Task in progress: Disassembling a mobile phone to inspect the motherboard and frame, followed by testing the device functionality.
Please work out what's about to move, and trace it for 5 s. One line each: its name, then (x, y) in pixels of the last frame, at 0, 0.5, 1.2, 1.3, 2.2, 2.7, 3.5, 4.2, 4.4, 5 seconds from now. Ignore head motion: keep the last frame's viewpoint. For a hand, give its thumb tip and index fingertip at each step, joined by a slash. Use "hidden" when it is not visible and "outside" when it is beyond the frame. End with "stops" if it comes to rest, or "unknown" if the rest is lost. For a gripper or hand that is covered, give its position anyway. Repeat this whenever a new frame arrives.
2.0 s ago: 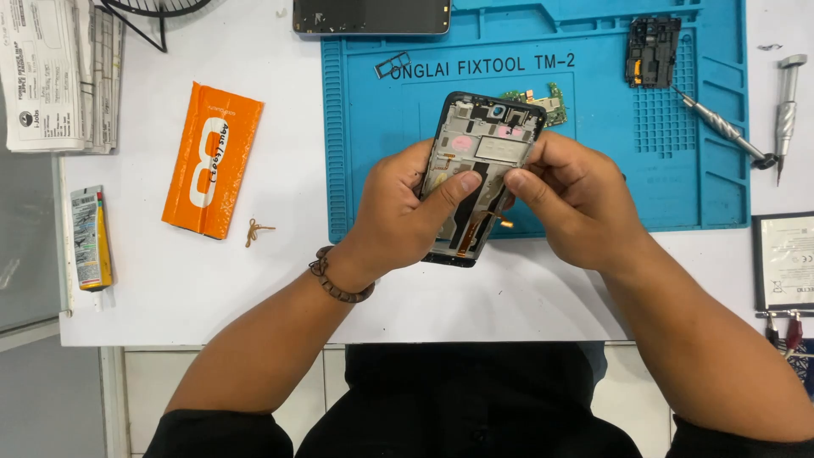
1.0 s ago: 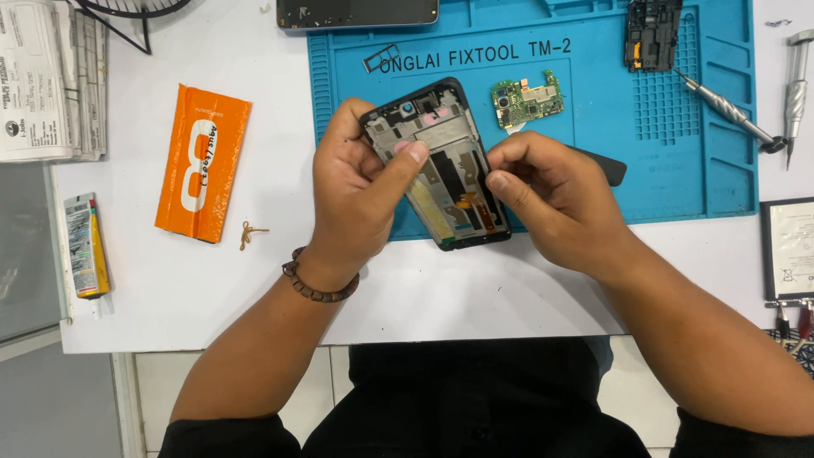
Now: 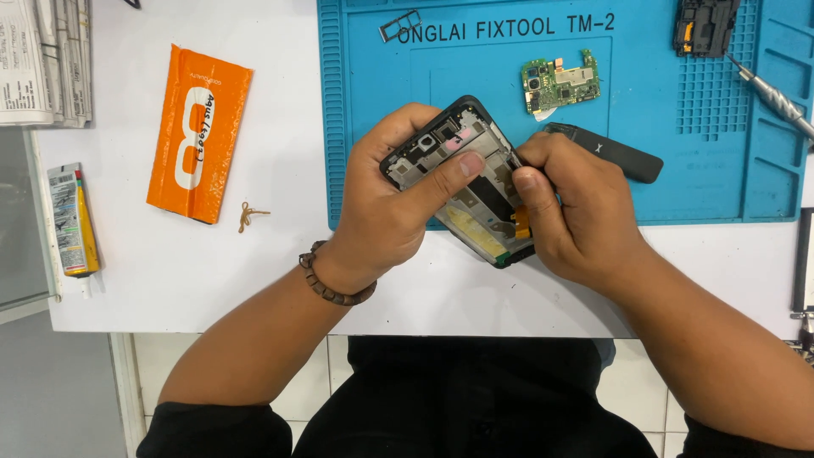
black phone frame with orange flex cable: (464, 183) (488, 186) (502, 187) (501, 187) (497, 186) (503, 187) (531, 198) (565, 187) (553, 183) (548, 168)
left hand: (476, 159)/(462, 149) (464, 200)/(497, 142) (506, 204)/(486, 193) (507, 202)/(491, 191) (504, 198)/(479, 195) (503, 196)/(486, 190) (518, 247)/(511, 248) (480, 250)/(461, 97) (474, 230)/(469, 123) (482, 203)/(470, 141)
right hand: (526, 170)/(519, 182) (538, 183)/(533, 178) (510, 210)/(516, 189) (511, 209)/(514, 188) (506, 205)/(508, 187) (524, 206)/(518, 186) (530, 258)/(520, 138) (531, 243)/(614, 136) (520, 230)/(611, 139) (514, 231)/(589, 122)

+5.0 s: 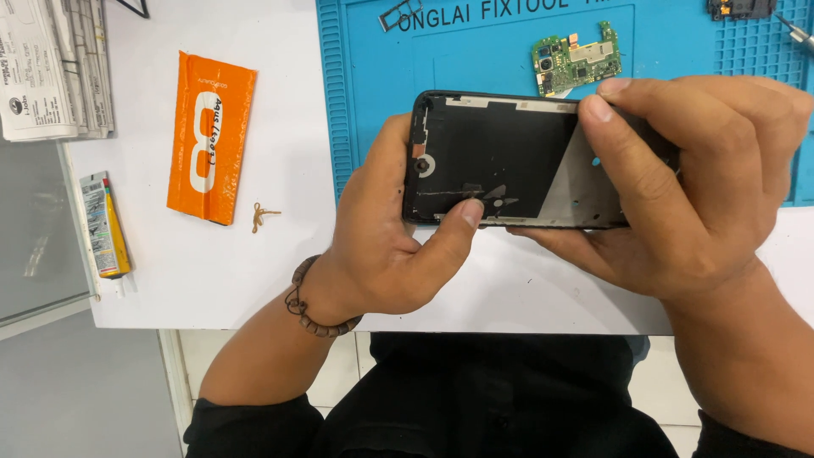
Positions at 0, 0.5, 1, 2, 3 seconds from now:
black phone frame with orange flex cable: (544, 162) (507, 179) (463, 188) (466, 193) (503, 197)
left hand: (473, 203)/(460, 136) (463, 219)/(390, 52) (455, 167)/(452, 157) (452, 179)/(465, 148) (497, 273)/(527, 136)
right hand: (511, 231)/(590, 109) (577, 253)/(522, 164) (528, 189)/(519, 206) (529, 180)/(527, 202) (533, 163)/(522, 190)

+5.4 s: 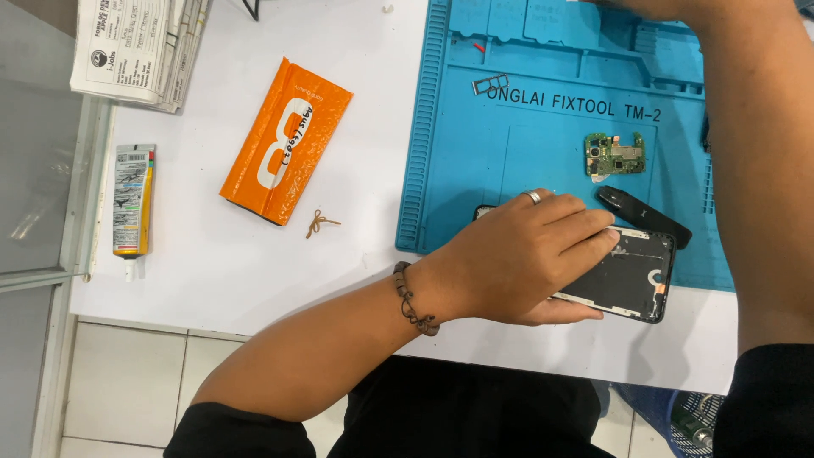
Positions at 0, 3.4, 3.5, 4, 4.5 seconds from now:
left hand: (596, 315)/(607, 240) (599, 326)/(608, 247) (599, 327)/(608, 247) (599, 333)/(608, 258) (598, 330)/(609, 255)

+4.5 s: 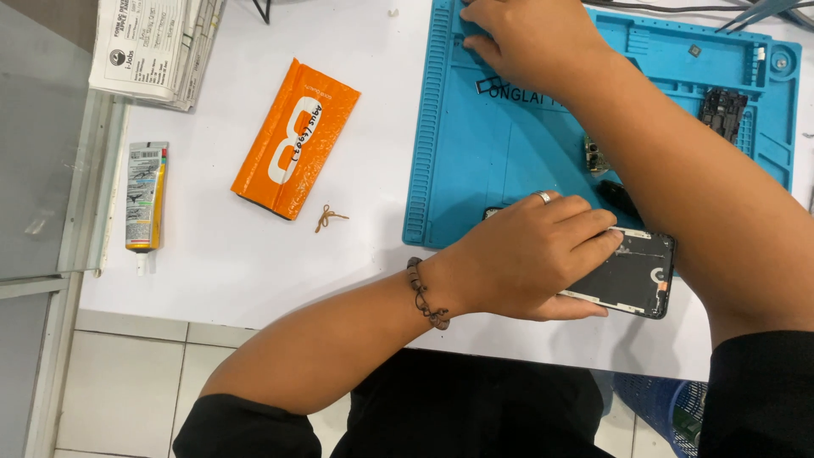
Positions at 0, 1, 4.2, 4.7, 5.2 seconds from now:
right hand: (472, 38)/(481, 23) (498, 21)/(471, 26) (534, 30)/(527, 33) unknown

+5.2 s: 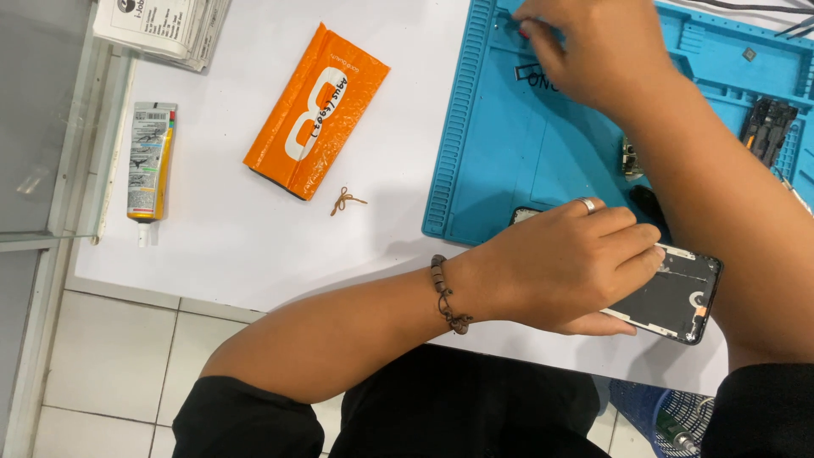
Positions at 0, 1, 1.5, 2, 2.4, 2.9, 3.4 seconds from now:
black phone frame with orange flex cable: (614, 274) (612, 275) (610, 274) (615, 273) (616, 275) (617, 276) (602, 251)
left hand: (627, 330)/(639, 261) (627, 330)/(637, 261) (626, 330)/(636, 262) (628, 329)/(635, 262) (630, 333)/(637, 265) (631, 332)/(641, 262) (626, 301)/(645, 227)
right hand: (529, 23)/(526, 18) (513, 36)/(509, 19) unknown

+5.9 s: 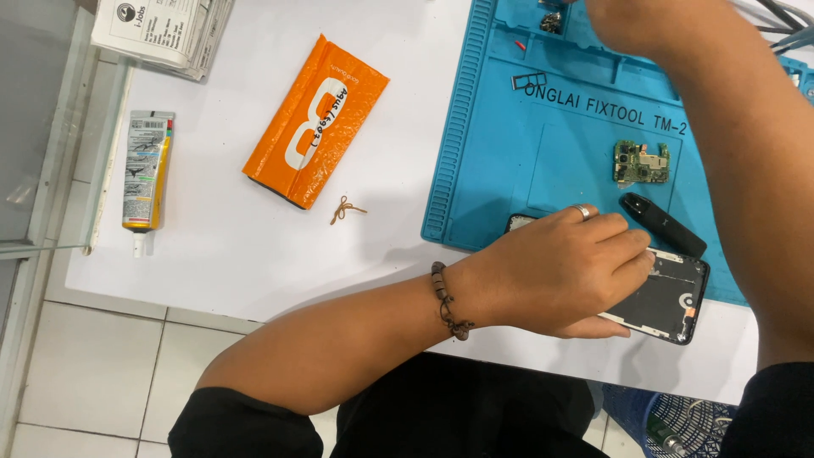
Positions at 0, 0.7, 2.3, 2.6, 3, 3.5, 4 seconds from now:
left hand: (621, 331)/(628, 265) (621, 329)/(624, 267) (624, 336)/(622, 272) (619, 330)/(639, 256) (620, 329)/(645, 259) (620, 325)/(640, 256) (619, 326)/(625, 255)
right hand: outside/(599, 24) (578, 6)/(587, 29) outside/(732, 6) (753, 323)/(746, 315) (715, 447)/(709, 397) (760, 253)/(766, 238) outside

